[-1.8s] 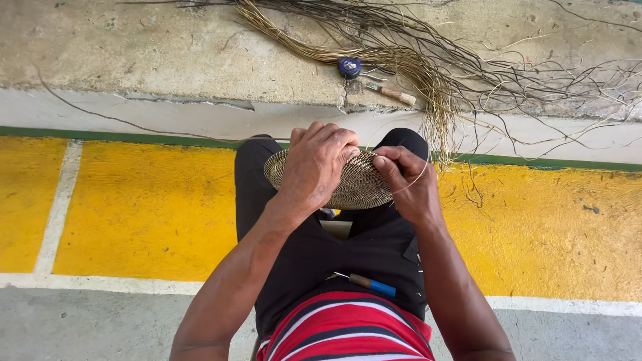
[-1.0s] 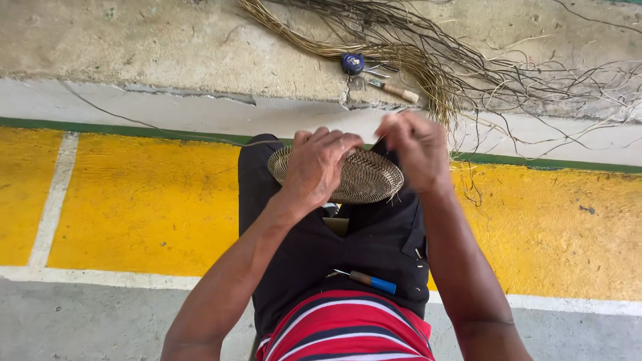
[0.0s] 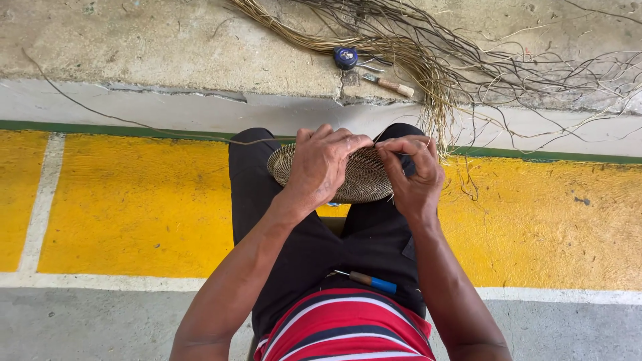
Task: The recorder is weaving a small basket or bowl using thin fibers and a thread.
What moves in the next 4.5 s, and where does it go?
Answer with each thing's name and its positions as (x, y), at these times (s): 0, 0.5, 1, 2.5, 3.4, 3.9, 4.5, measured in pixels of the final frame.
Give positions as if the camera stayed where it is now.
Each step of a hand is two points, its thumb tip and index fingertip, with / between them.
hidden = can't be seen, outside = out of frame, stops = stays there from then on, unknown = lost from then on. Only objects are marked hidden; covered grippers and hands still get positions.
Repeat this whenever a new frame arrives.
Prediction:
pale weaving fiber strand: (401, 140) (416, 134) (388, 170) (433, 115) (405, 142) (405, 148) (402, 149)
right hand: (380, 150)/(384, 147) (372, 157)/(379, 151) (375, 143)/(369, 134) (426, 166)/(428, 160) (362, 162)/(370, 157) stops

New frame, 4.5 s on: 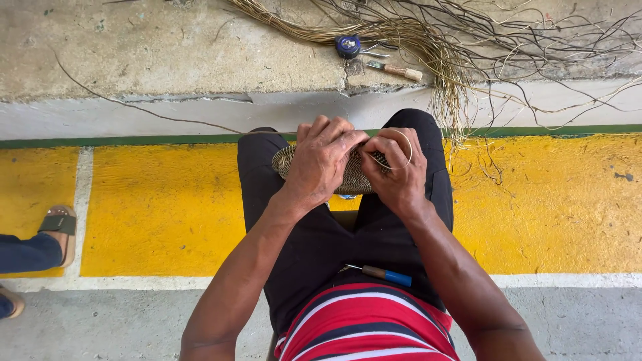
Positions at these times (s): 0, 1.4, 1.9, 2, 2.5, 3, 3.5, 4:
blue-handled awl: (383, 274) (389, 235) (381, 181) (383, 185) (382, 190) (377, 185) (376, 181) (377, 192)
pale weaving fiber strand: (404, 135) (372, 107) (402, 108) (401, 109) (397, 112) (391, 104) (388, 89) (388, 92)
left hand: (351, 148)/(366, 133) (351, 144)/(348, 139) (354, 154)/(350, 146) (355, 156)/(351, 147) (353, 160)/(350, 153) (353, 161)/(352, 154) (322, 164)/(310, 151) (356, 169)/(346, 153)
right hand: (364, 152)/(369, 147) (389, 251)/(387, 220) (375, 190)/(374, 165) (375, 194)/(374, 167) (375, 200)/(374, 171) (372, 194)/(371, 170) (373, 186)/(367, 159) (373, 200)/(366, 168)

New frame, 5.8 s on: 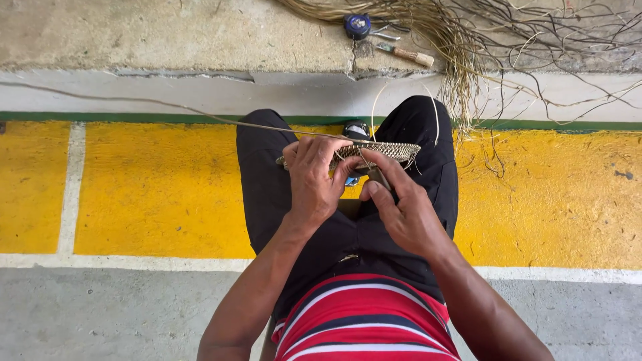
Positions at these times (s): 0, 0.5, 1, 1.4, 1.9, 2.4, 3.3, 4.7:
pale weaving fiber strand: (406, 79) (412, 72) (396, 78) (398, 74) (402, 103) (404, 104) (405, 97) (401, 104)
right hand: (372, 184)/(367, 152) (371, 186)/(369, 150) (371, 180)/(366, 149) (363, 178)/(361, 149) (385, 179)/(380, 151) (378, 184)/(377, 153) (374, 185)/(371, 152) (373, 186)/(370, 155)

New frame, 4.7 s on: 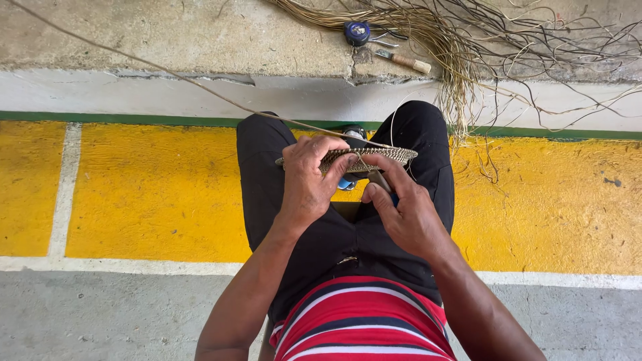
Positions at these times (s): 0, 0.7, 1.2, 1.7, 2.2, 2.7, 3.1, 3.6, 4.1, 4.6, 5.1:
small woven basket: (347, 159) (345, 159) (348, 159) (347, 158) (346, 155) (347, 158) (346, 157) (364, 147) (343, 194) (345, 188) (343, 171)
blue-handled awl: (379, 182) (373, 175) (375, 179) (373, 176) (365, 167) (361, 176) (361, 171) (390, 272) stops
pale weaving fiber strand: (397, 108) (397, 103) (402, 105) (401, 99) (401, 98) (401, 99) (401, 99) (419, 58) (407, 138) (405, 153) (422, 105)
left hand: (356, 157)/(346, 148) (354, 159)/(346, 147) (355, 159)/(343, 148) (353, 157)/(339, 143) (350, 156)/(340, 140) (349, 159)/(337, 144) (348, 159)/(338, 144) (339, 131)/(326, 114) (318, 202)/(301, 183) (354, 221)/(339, 213) (361, 168)/(361, 158)
right hand: (369, 188)/(367, 157) (370, 180)/(362, 158) (366, 187)/(365, 158) (364, 183)/(360, 153) (363, 173)/(358, 146) (357, 182)/(356, 152) (357, 177)/(351, 152) (390, 278)/(393, 265) (373, 199)/(380, 187) (374, 209)/(382, 200) (384, 168)/(386, 157)

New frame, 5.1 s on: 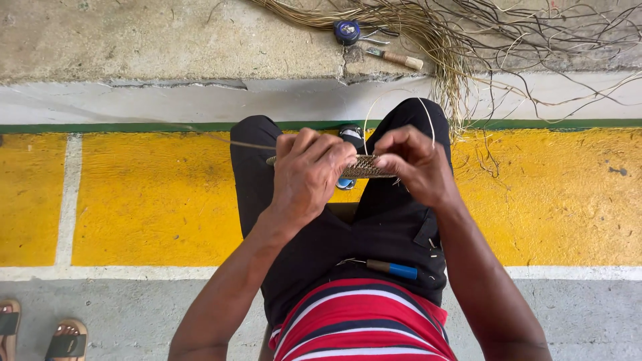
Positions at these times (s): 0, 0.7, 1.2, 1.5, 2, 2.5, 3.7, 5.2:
small woven basket: (337, 165) (336, 159) (334, 148) (337, 151) (336, 151) (334, 151) (342, 151) (345, 153)
pale weaving fiber strand: (413, 96) (382, 98) (420, 100) (406, 102) (404, 107) (403, 106) (371, 100) (393, 100)
left hand: (354, 161)/(353, 152) (360, 149)/(358, 138) (352, 121)/(366, 110) (349, 127)/(365, 115) (351, 126)/(365, 116) (348, 127)/(363, 114) (356, 130)/(371, 121) (341, 126)/(357, 118)
right hand: (378, 161)/(381, 150) (385, 118)/(388, 137) (414, 152)/(413, 143) (379, 136)/(388, 133) (375, 132)/(382, 129) (365, 138)/(368, 123) (388, 75)/(384, 77) (372, 143)/(376, 132)

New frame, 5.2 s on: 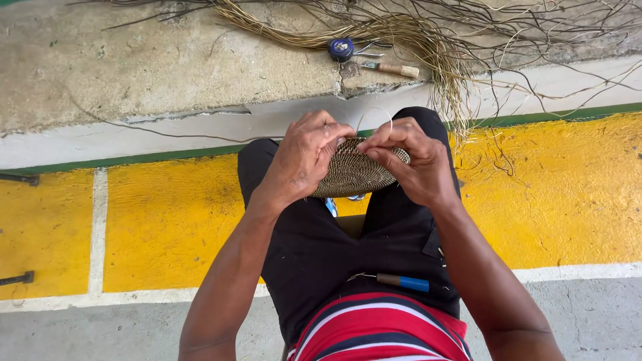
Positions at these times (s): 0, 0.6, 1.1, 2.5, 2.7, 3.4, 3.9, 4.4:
small woven basket: (343, 167) (340, 167) (339, 168) (334, 169) (335, 169) (326, 172) (326, 155) (334, 165)
wooden-handled knife: (392, 69) (392, 69) (392, 69) (392, 69) (392, 69) (404, 79) (409, 83) (394, 134)
pale weaving fiber strand: (385, 112) (387, 114) (385, 116) (384, 119) (387, 120) (353, 65) (365, 103) (376, 135)
left hand: (337, 141)/(352, 132) (336, 140)/(352, 131) (344, 143)/(354, 131) (342, 146)/(353, 131) (344, 145)/(354, 118) (349, 91)/(358, 107) (356, 87)/(365, 103) (373, 135)/(377, 151)
right hand: (369, 155)/(372, 145) (362, 147)/(370, 140) (357, 149)/(364, 140) (353, 159)/(355, 147) (366, 162)/(369, 155) (374, 69)/(374, 61) (413, 82)/(406, 90) (398, 140)/(395, 122)

